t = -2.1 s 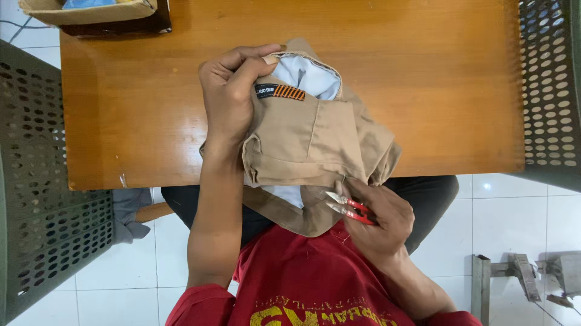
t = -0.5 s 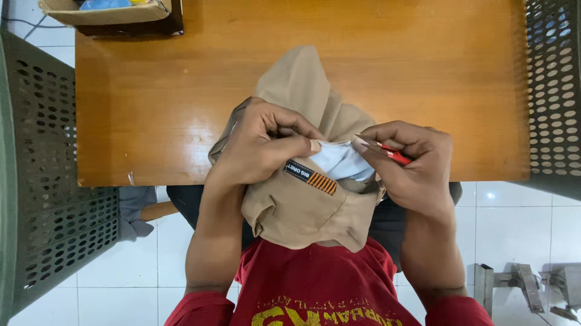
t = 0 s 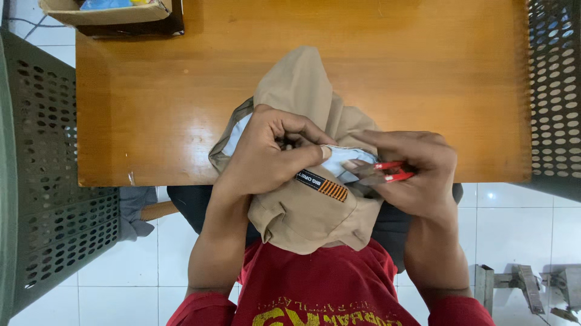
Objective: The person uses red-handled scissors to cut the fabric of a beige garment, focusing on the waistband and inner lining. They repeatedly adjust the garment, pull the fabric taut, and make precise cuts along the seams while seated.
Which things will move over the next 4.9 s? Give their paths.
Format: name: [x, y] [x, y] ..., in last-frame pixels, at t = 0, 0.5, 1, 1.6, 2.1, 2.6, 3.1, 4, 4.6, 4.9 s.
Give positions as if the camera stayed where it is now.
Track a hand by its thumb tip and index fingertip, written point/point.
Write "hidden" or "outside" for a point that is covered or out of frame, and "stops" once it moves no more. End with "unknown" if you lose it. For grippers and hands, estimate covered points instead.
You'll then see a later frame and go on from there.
beige trousers with white lining: [313, 172] [313, 176] [319, 179] [319, 175] [321, 178] [321, 180] [319, 175] [314, 146] [321, 145] [320, 143]
red-handled thread snips: [379, 171] [363, 198] [375, 191] [378, 173] [361, 163] [367, 155] [359, 157] [356, 154] [351, 156] [358, 147]
left hand: [324, 156]/[335, 150] [323, 160]/[335, 155] [328, 162]/[338, 158] [324, 165]/[337, 158] [327, 165]/[340, 160] [328, 167]/[337, 163] [325, 160]/[331, 162] [320, 160]/[323, 163] [331, 169]/[323, 180] [331, 169]/[325, 176]
right hand: [350, 167]/[357, 134] [348, 164]/[340, 163] [348, 168]/[356, 157] [354, 166]/[360, 146] [349, 148]/[344, 156] [346, 148]/[345, 155] [337, 151]/[336, 150] [336, 147]/[336, 151] [340, 161]/[342, 164] [339, 153]/[331, 147]

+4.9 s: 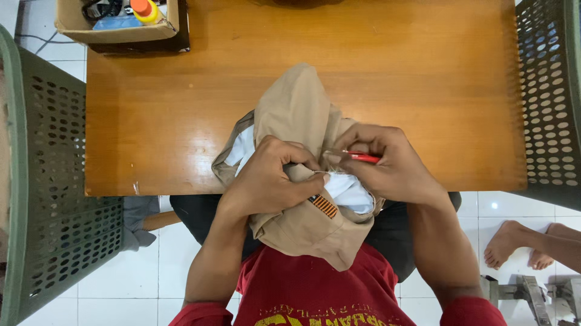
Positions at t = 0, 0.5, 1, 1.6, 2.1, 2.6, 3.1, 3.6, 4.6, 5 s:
beige trousers with white lining: [318, 152] [319, 154] [318, 155] [319, 155] [319, 155] [320, 156] [318, 156] [316, 159] [316, 173] [312, 164]
red-handled thread snips: [354, 157] [382, 178] [381, 176] [378, 174] [376, 176] [372, 176] [386, 170] [365, 185] [376, 251] [322, 284]
left hand: [328, 177]/[323, 184] [324, 173]/[323, 179] [326, 174]/[323, 182] [326, 176]/[323, 182] [326, 174]/[325, 182] [328, 176]/[324, 184] [331, 181]/[329, 181] [329, 186]/[329, 179] [319, 156]/[323, 152] [318, 133]/[322, 137]
right hand: [337, 162]/[329, 156] [365, 178]/[372, 170] [361, 180]/[371, 167] [362, 174]/[370, 170] [357, 179]/[371, 168] [354, 176]/[367, 174] [369, 173]/[372, 167] [337, 186]/[340, 180] [355, 247]/[350, 255] [313, 315]/[298, 280]

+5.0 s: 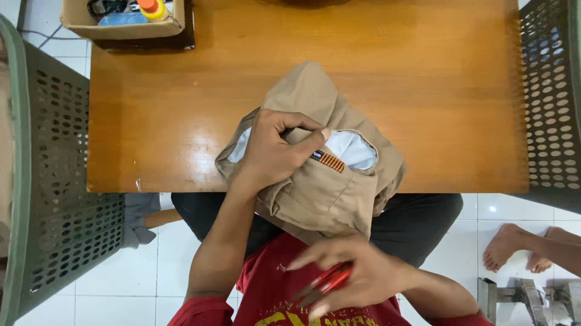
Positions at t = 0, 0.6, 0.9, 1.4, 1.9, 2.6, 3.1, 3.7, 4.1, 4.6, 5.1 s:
red-handled thread snips: [327, 283] [374, 163] [383, 151] [401, 155] [384, 177] [379, 175] [412, 163] [372, 171] [369, 169] [385, 162] [384, 162]
left hand: [325, 132]/[328, 136] [331, 157]/[335, 146] [340, 166]/[347, 154] [337, 160]/[341, 153] [345, 165]/[345, 158] [347, 167]/[345, 158] [340, 172]/[341, 160] [302, 178]/[306, 154] [291, 164]/[300, 148] [291, 169]/[300, 153] [300, 163]/[302, 146]
right hand: [319, 314]/[303, 278] [354, 156]/[355, 146] [357, 152]/[357, 158] [383, 151]/[385, 138] [368, 174]/[380, 167] [364, 172]/[375, 166] [406, 168]/[404, 164] [346, 168]/[350, 166] [334, 168]/[336, 167] [346, 164]/[349, 164] [349, 172]/[357, 140]

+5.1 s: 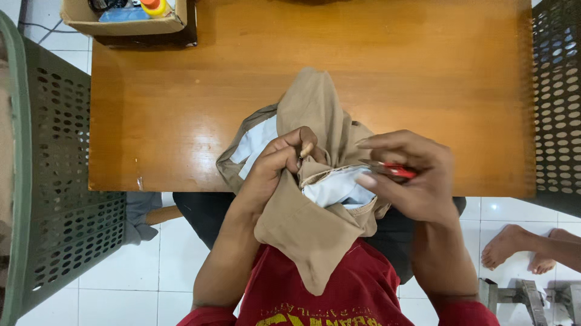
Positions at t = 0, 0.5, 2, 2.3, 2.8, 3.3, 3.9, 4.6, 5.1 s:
beige trousers with white lining: [313, 172] [319, 183] [314, 176] [314, 174] [315, 159] [319, 158] [322, 164] stops
red-handled thread snips: [389, 169] [371, 199] [354, 177] [355, 174] [358, 165] [354, 168] [370, 150] [388, 185] [374, 185]
left hand: [303, 169]/[305, 151] [308, 179]/[325, 146] [318, 198]/[320, 172] [310, 193]/[319, 172] [329, 187]/[335, 185] [327, 186]/[306, 205] [325, 186]/[293, 203] [326, 179]/[286, 185] [327, 176]/[342, 181]
right hand: [353, 179]/[361, 145] [353, 190]/[342, 186] [344, 171]/[333, 179] [330, 174]/[331, 176] [335, 167]/[336, 169] [334, 172]/[335, 173] [339, 162]/[343, 170] [367, 192]/[377, 173] [361, 182]/[367, 173]

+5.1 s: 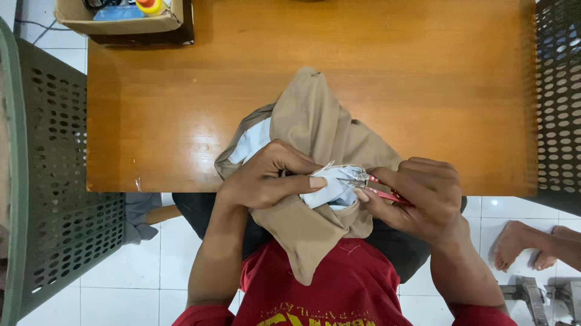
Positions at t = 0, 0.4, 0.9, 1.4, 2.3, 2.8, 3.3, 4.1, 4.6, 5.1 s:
beige trousers with white lining: [322, 163] [320, 163] [322, 163] [323, 163] [321, 165] [322, 164] [326, 167] [323, 166] [314, 178] [314, 187]
red-handled thread snips: [374, 187] [374, 186] [374, 185] [390, 189] [370, 192] [369, 191] [385, 186] [402, 176] [376, 282] [365, 173]
left hand: [325, 179]/[341, 184] [326, 181]/[344, 186] [329, 181]/[341, 192] [327, 181]/[344, 186] [335, 184]/[338, 204] [335, 186]/[338, 206] [336, 192]/[340, 208] [329, 189]/[332, 204] [315, 150]/[291, 171] [326, 165]/[337, 170]
right hand: [360, 184]/[367, 175] [361, 183]/[369, 175] [360, 180]/[370, 180] [370, 188]/[376, 184] [355, 189]/[363, 190] [356, 186]/[363, 192] [358, 194]/[360, 159] [364, 174]/[364, 165] [385, 321]/[365, 293] [349, 169]/[349, 154]

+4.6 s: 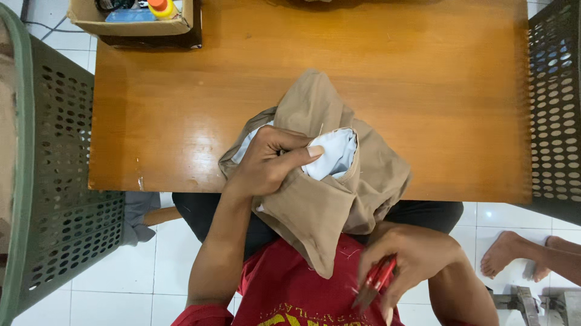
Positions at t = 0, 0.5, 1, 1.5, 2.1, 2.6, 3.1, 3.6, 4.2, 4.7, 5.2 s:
beige trousers with white lining: [318, 177] [319, 185] [321, 189] [323, 188] [315, 180] [314, 173] [319, 173] [318, 172] [325, 174] [321, 167] [321, 166]
red-handled thread snips: [377, 281] [367, 173] [374, 174] [371, 175] [372, 167] [399, 179] [408, 172] [427, 207] [377, 197] [369, 195] [437, 149]
left hand: [320, 150]/[296, 170] [331, 163]/[341, 169] [325, 169]/[332, 178] [329, 166]/[334, 180] [332, 193]/[338, 171] [302, 183]/[307, 151] [311, 174]/[318, 145] [307, 161]/[310, 138] [323, 154]/[320, 139] [335, 178]/[324, 155] [332, 177]/[319, 156]
right hand: [386, 318]/[366, 292] [352, 169]/[352, 154] [362, 170]/[361, 158] [356, 166]/[353, 160] [347, 170]/[352, 165] [370, 163]/[373, 168] [375, 164]/[376, 145] [387, 202]/[389, 202] [346, 181]/[376, 165] [343, 169]/[359, 158] [407, 126]/[413, 110]

